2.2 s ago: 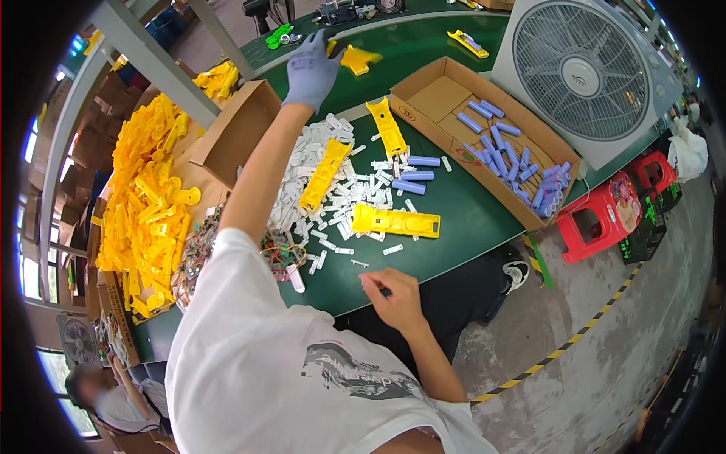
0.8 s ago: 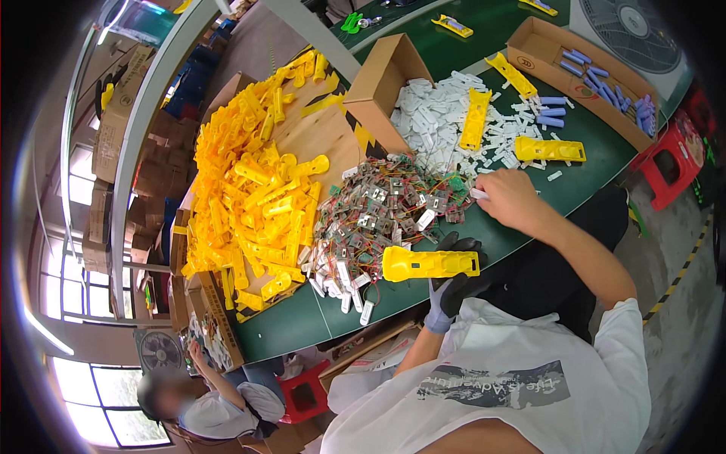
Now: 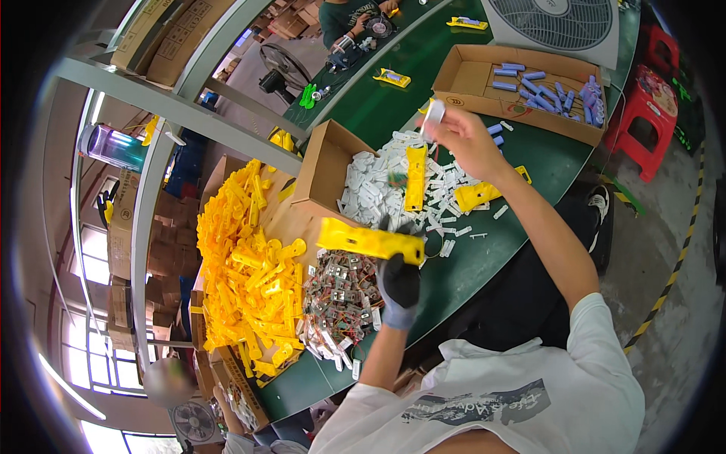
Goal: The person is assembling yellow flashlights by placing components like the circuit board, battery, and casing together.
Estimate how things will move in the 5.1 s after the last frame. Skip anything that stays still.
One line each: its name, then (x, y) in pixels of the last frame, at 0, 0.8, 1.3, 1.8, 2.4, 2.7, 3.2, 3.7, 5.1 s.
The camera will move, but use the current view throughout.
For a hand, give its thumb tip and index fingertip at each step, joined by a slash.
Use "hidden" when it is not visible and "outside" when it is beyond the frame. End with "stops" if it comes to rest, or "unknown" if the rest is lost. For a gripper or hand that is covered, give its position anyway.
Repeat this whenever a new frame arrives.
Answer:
yellow flashlight casing half: (370, 242) (373, 197) (384, 187) (418, 166) (332, 180) (351, 179) (417, 180) (481, 229) (490, 243)
green circuit board with wires and white light strip: (399, 177) (437, 172) (446, 182) (458, 182) (458, 196) (470, 196) (502, 205) (497, 200) (482, 216)
left hand: (401, 256)/(385, 220) (416, 195)/(405, 162) (417, 188)/(423, 166) (447, 184)/(442, 171) (372, 188)/(341, 178) (375, 183)/(347, 161) (433, 189)/(411, 157) (472, 216)/(482, 210) (481, 229)/(487, 220)
right hand: (428, 128)/(424, 129) (431, 183)/(434, 186) (437, 205)/(434, 171) (462, 198)/(458, 143) (480, 216)/(474, 190) (474, 221)/(473, 185) (508, 199)/(493, 213) (491, 187)/(503, 211) (481, 205)/(502, 220)

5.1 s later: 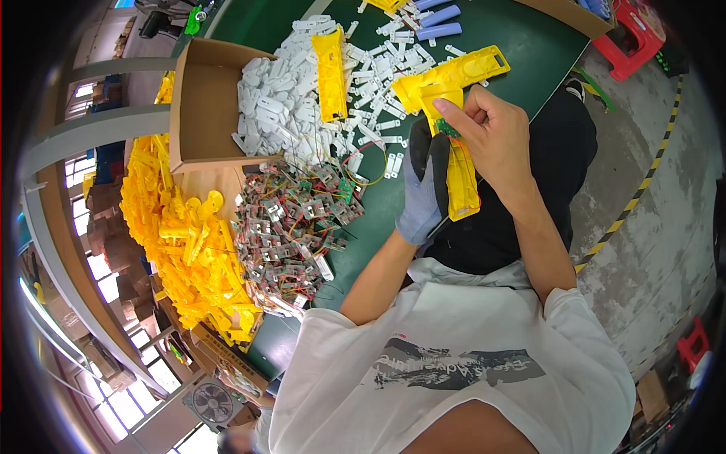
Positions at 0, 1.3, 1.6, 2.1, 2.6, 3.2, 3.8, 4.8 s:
yellow flashlight casing half: (455, 157) (448, 159) (437, 152) (441, 181) (415, 124) (446, 157) (446, 167) (449, 174)
green circuit board with wires and white light strip: (446, 127) (442, 130) (443, 124) (451, 158) (383, 112) hidden hidden hidden
small white plastic strip: hidden (467, 108) (467, 108) (467, 108) (467, 108) (467, 108) (467, 108) (492, 115)
left hand: (441, 139)/(448, 123) (437, 140)/(443, 126) (427, 143)/(434, 125) (437, 166)/(440, 142) (397, 140)/(388, 117) (426, 178)/(428, 154) (428, 186)/(426, 172) (434, 196)/(424, 185)
right hand: (438, 106)/(471, 124) (462, 119)/(475, 138) (459, 158)/(464, 133) (461, 142)/(468, 127) (446, 162)/(453, 111) (471, 177)/(459, 134) (493, 123)/(490, 98) (502, 109)/(507, 100)

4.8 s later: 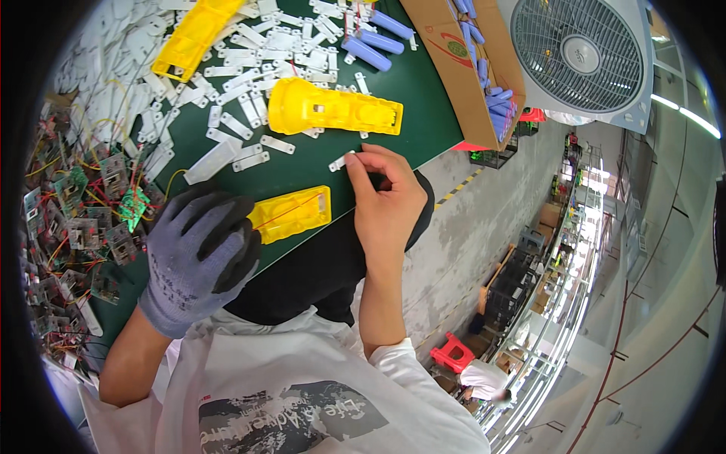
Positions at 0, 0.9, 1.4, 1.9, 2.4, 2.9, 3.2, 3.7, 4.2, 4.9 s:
yellow flashlight casing half: (272, 218) (267, 216) (270, 220) (284, 203) (279, 205) (267, 205) (265, 205) (261, 210) (264, 203) (262, 210)
small white plastic strip: (341, 161) (318, 194) (314, 200) (316, 195) (317, 198) (304, 195) (312, 193) (312, 195) hidden hidden
purple cylindrical battery: (366, 53) (366, 53) (366, 53) (366, 53) (366, 53) (366, 53) (366, 53) (363, 46) (284, 226) (276, 219)
white oval plastic switch piece: hidden hidden hidden hidden outside (311, 106) (317, 121) hidden hidden hidden
left hand: (240, 238)/(239, 226) (242, 234)/(240, 223) (249, 234)/(244, 221) (260, 229)/(252, 208) (256, 223)/(250, 201) (245, 226)/(240, 206) (238, 226)/(236, 215) (239, 229)/(238, 216) (245, 232)/(238, 214) (250, 249)/(242, 229)
right hand: (354, 159)/(364, 154) (327, 227)/(324, 206) (322, 244)/(312, 201) (240, 151)/(232, 127) outside (303, 108)/(304, 93) (360, 133)/(352, 97) (361, 55)/(369, 31) (293, 212)/(298, 200) (287, 226)/(291, 214)

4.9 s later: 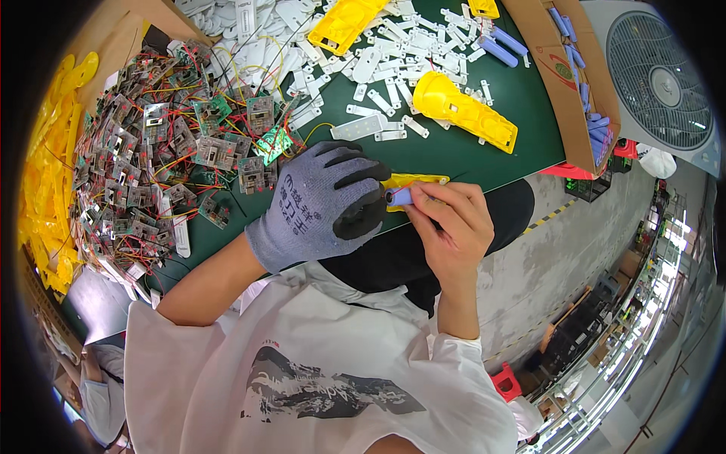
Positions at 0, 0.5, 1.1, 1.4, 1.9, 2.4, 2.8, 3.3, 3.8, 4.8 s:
yellow flashlight casing half: (392, 185) (373, 191) (380, 193) (292, 199) (276, 181) (295, 186) (338, 166) (321, 158) (326, 156) (343, 163)
green circuit board with wires and white light strip: hidden (348, 188) (371, 182) (280, 178) (266, 161) (292, 169) (336, 137) (320, 128) (322, 130) (349, 134)
purple cylindrical battery: (402, 196) (389, 191) (404, 213) (299, 235) (282, 220) (293, 226) (329, 203) (314, 190) (320, 191) (332, 198)
white oval plastic switch piece: hidden hidden hidden hidden hidden outside (383, 133) (408, 133) (415, 148) (384, 148)
left hand: (372, 217)/(372, 196) (356, 198)/(380, 165) (354, 271)/(338, 228) (303, 201)/(293, 170) (272, 179)/(278, 152) (287, 184)/(281, 142) (339, 146)/(336, 125) (320, 136)/(313, 109) (328, 136)/(318, 105) (346, 141)/(345, 120)
right hand: (409, 205)/(419, 193) (397, 219)/(396, 202) (386, 226)/(424, 197) (343, 291)/(362, 263) (336, 35)/(340, 26) (324, 9)/outside (400, 143)/(381, 123) (408, 138)/(418, 124) (409, 159)/(417, 144) (373, 165)/(384, 157)

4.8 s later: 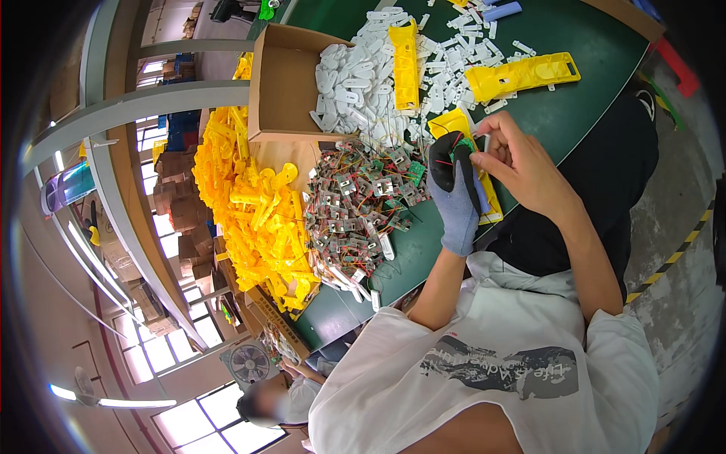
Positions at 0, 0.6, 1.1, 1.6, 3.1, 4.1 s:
yellow flashlight casing half: (472, 166) (475, 168) (474, 166) (447, 165) (294, 72) (291, 69)
purple cylindrical battery: (481, 195) (482, 199) (485, 197) (459, 193) hidden hidden
left hand: (463, 150)/(457, 137) (460, 148)/(458, 140) (463, 155)/(461, 141) (438, 154)/(425, 137) (298, 87)/(291, 82) (264, 88)/(261, 85)
right hand: (478, 158)/(488, 148) (478, 161)/(473, 133) (483, 155)/(477, 130) (466, 178)/(448, 138) (497, 175)/(493, 169) (493, 171)/(488, 165)

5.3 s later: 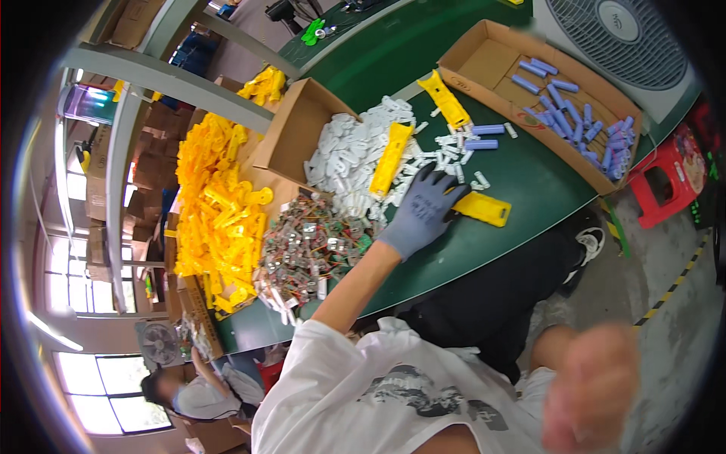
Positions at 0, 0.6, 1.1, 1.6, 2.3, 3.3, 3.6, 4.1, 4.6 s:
yellow flashlight casing half: (471, 204) (425, 216) (473, 251) (506, 311) (504, 304) (440, 208) (394, 203) (399, 234) (376, 221)
green circuit board with wires and white light strip: (364, 243) (364, 243) (364, 243) (364, 243) (392, 238) (475, 185) (448, 236) (447, 225) (449, 225)
left hand: (450, 219)/(463, 190) (437, 233)/(440, 222) (479, 284)/(483, 255) (486, 332)/(500, 292) (494, 328)/(507, 288) (448, 225)/(451, 213) (401, 227)/(400, 197) (413, 236)/(406, 206) (393, 231)/(382, 208)
right hand: (520, 403)/(523, 394) (442, 245)/(449, 221) (472, 140)/(469, 128) (386, 231)/(381, 214) (431, 225)/(446, 218) (557, 134)/(550, 137) (451, 217)/(457, 215) (446, 214)/(455, 218) (445, 231)/(455, 227)

